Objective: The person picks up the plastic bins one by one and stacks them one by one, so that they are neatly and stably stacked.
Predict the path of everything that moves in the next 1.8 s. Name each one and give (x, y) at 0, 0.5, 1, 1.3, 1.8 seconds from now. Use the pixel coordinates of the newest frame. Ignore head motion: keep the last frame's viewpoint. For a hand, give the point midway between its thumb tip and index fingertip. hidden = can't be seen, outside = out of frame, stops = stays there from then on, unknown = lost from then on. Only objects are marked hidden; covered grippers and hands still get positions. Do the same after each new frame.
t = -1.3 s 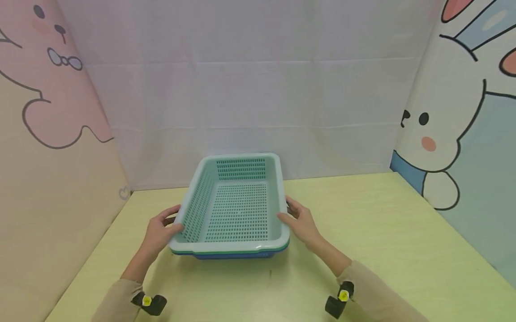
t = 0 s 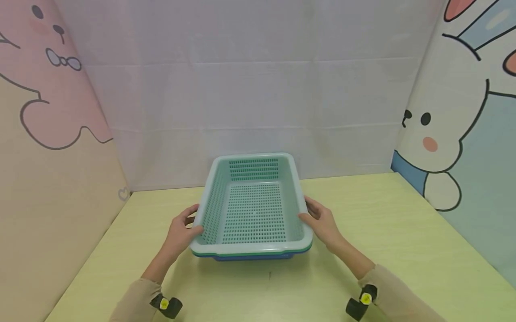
stack of nested mint, green and blue plastic baskets: (253, 207) (254, 206) (257, 206) (261, 206) (267, 204)
left hand: (199, 216) (199, 216) (203, 215) (208, 215) (214, 214)
right hand: (300, 204) (302, 205) (305, 204) (309, 204) (315, 203)

